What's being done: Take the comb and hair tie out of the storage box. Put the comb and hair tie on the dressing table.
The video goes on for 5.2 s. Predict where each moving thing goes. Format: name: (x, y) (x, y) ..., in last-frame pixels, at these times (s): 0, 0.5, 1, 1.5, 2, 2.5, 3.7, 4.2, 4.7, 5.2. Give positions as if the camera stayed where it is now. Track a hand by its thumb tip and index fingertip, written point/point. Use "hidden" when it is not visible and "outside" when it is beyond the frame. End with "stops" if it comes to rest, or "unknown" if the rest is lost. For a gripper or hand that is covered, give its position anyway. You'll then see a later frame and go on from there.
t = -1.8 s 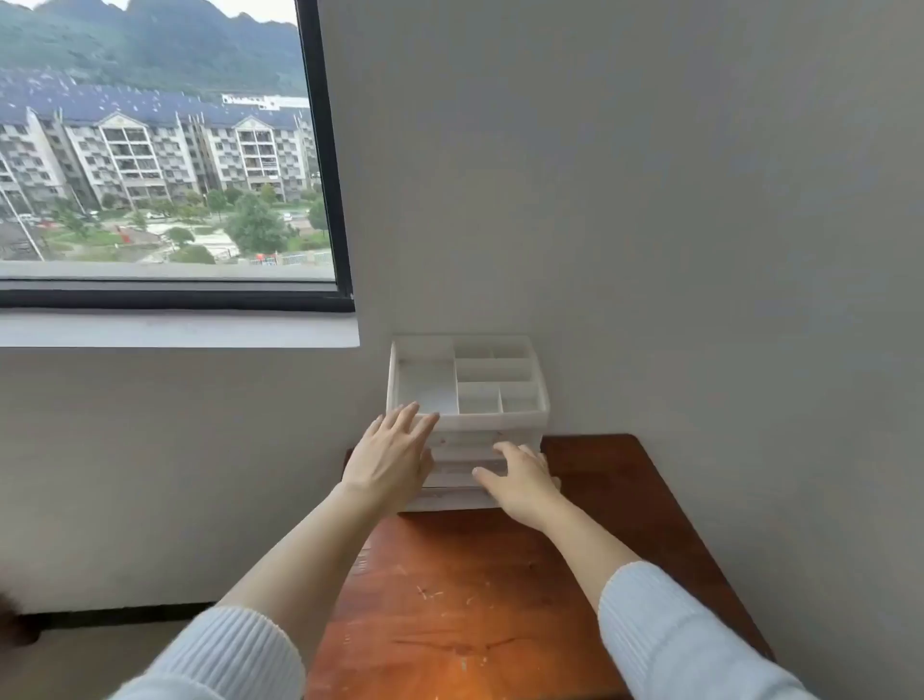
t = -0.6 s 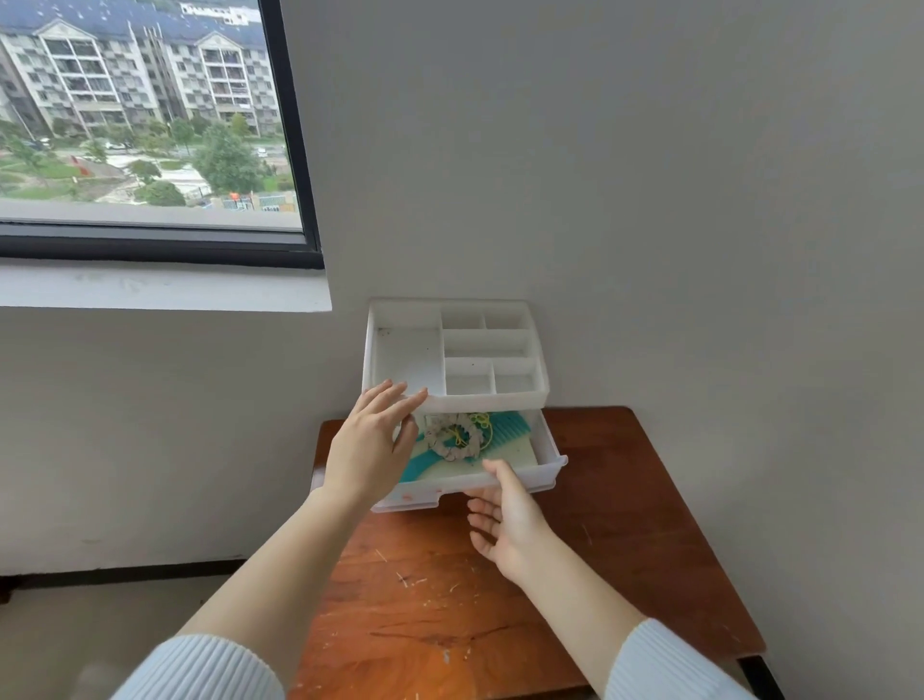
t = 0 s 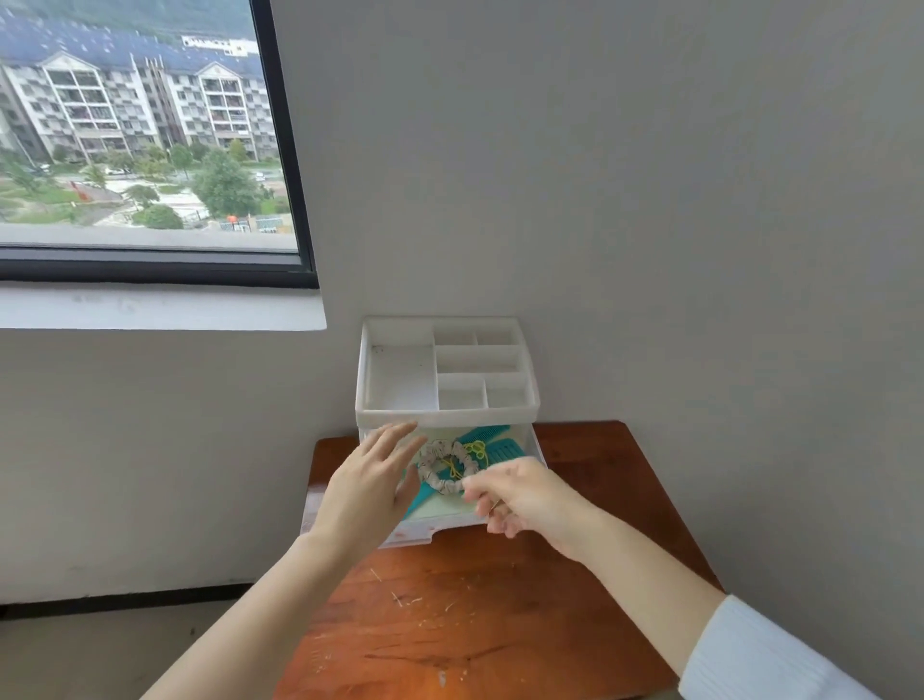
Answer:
teal wide-tooth comb: (459, 471) (443, 468) (446, 465) (448, 464) (360, 626) hidden hidden hidden hidden hidden
teal tail comb: (475, 437) (470, 438) (453, 450) hidden hidden hidden hidden hidden hidden hidden
beige scrunchie with yellow hair ties: (450, 465) (447, 468) (469, 467) (497, 440) (441, 494) hidden hidden hidden hidden hidden
left hand: (416, 470)/(423, 437) (412, 495)/(409, 480) (421, 488)/(419, 481) (426, 477)/(433, 470) (326, 576)/(333, 616) unknown
right hand: (466, 480)/(464, 503) (459, 466)/(474, 451) (480, 461)/(488, 461) (513, 437)/(515, 433) (452, 477)/(450, 476) unknown

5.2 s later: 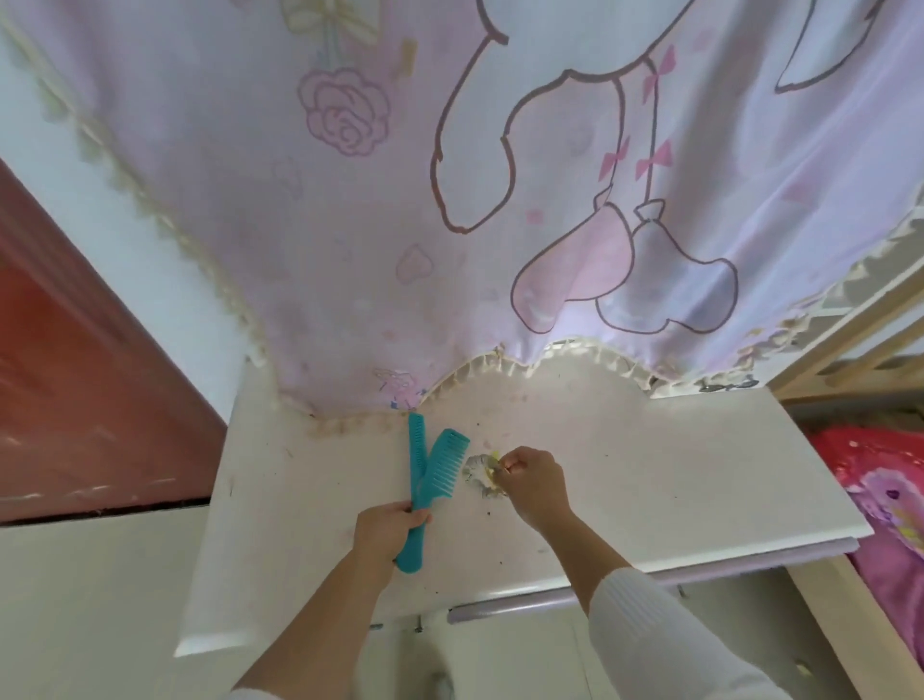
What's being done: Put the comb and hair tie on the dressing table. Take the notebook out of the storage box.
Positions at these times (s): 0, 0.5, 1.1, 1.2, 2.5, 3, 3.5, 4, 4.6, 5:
teal wide-tooth comb: (430, 495) (431, 521) (431, 521) (431, 521) hidden hidden hidden hidden hidden hidden
teal tail comb: (417, 469) (403, 475) (399, 481) (399, 481) hidden hidden hidden hidden hidden hidden
beige scrunchie with yellow hair ties: (485, 473) (485, 485) (491, 496) hidden hidden hidden hidden hidden hidden hidden
left hand: (427, 518)/(420, 512) (398, 509)/(396, 510) (478, 472)/(484, 468) (535, 499)/(537, 493) unknown
right hand: (499, 475)/(496, 474) (493, 495)/(500, 492) (563, 523)/(582, 506) (607, 575)/(634, 558) unknown

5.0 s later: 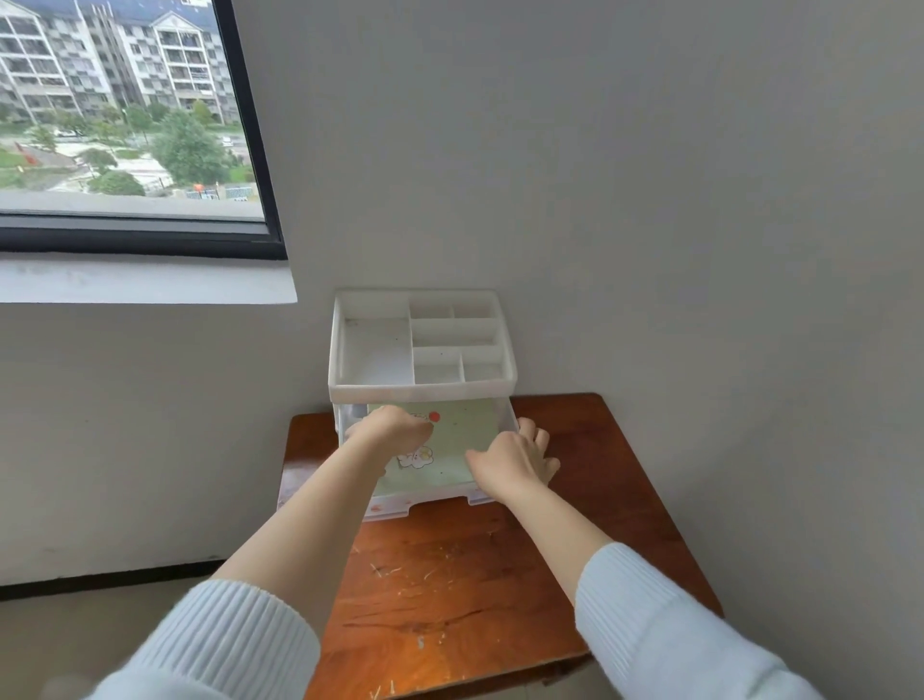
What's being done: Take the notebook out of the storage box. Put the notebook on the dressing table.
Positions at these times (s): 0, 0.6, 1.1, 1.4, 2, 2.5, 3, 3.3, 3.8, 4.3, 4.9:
translucent white plastic drawer: (427, 460) (427, 460) (427, 460) (427, 460) (427, 460) (426, 424) (422, 405) (418, 395) (418, 395) hidden hidden
light green notebook: (437, 445) (435, 444) (434, 435) (430, 427) (458, 486) (443, 469) (433, 442) (409, 497) outside hidden hidden
left hand: (423, 423)/(408, 433) (424, 420)/(412, 427) (362, 425)/(378, 427) (371, 419)/(372, 421) (379, 493)/(389, 481) (379, 479)/(390, 459) (369, 449)/(374, 433) (332, 530)/(340, 508) unknown
right hand: (473, 448)/(493, 449) (468, 448)/(486, 449) (477, 443)/(495, 446) (494, 424)/(507, 437) (520, 476)/(512, 491) (498, 476)/(486, 450) (487, 443)/(476, 425) (477, 468)/(458, 454) outside unknown

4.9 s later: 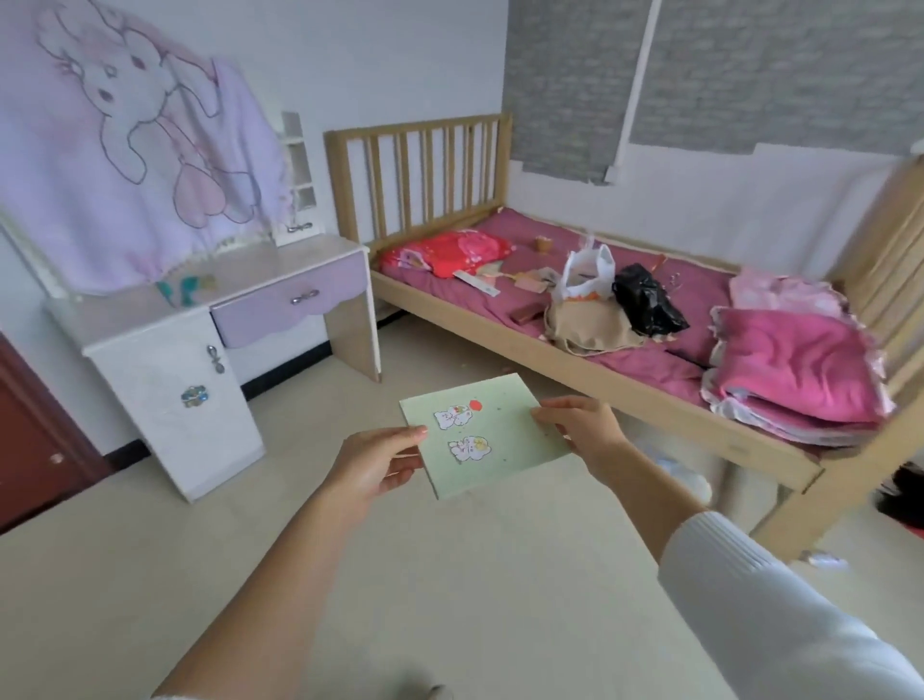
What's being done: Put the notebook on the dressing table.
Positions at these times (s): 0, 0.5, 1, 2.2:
light green notebook: (484, 434) (327, 266) (273, 239) (249, 256)
left hand: (426, 430)/(428, 432) (306, 282)/(305, 280) (254, 253)/(255, 253) (241, 267)/(244, 268)
right hand: (530, 415)/(535, 409) (355, 263)/(356, 266) (291, 242)/(291, 241) (268, 257)/(269, 259)

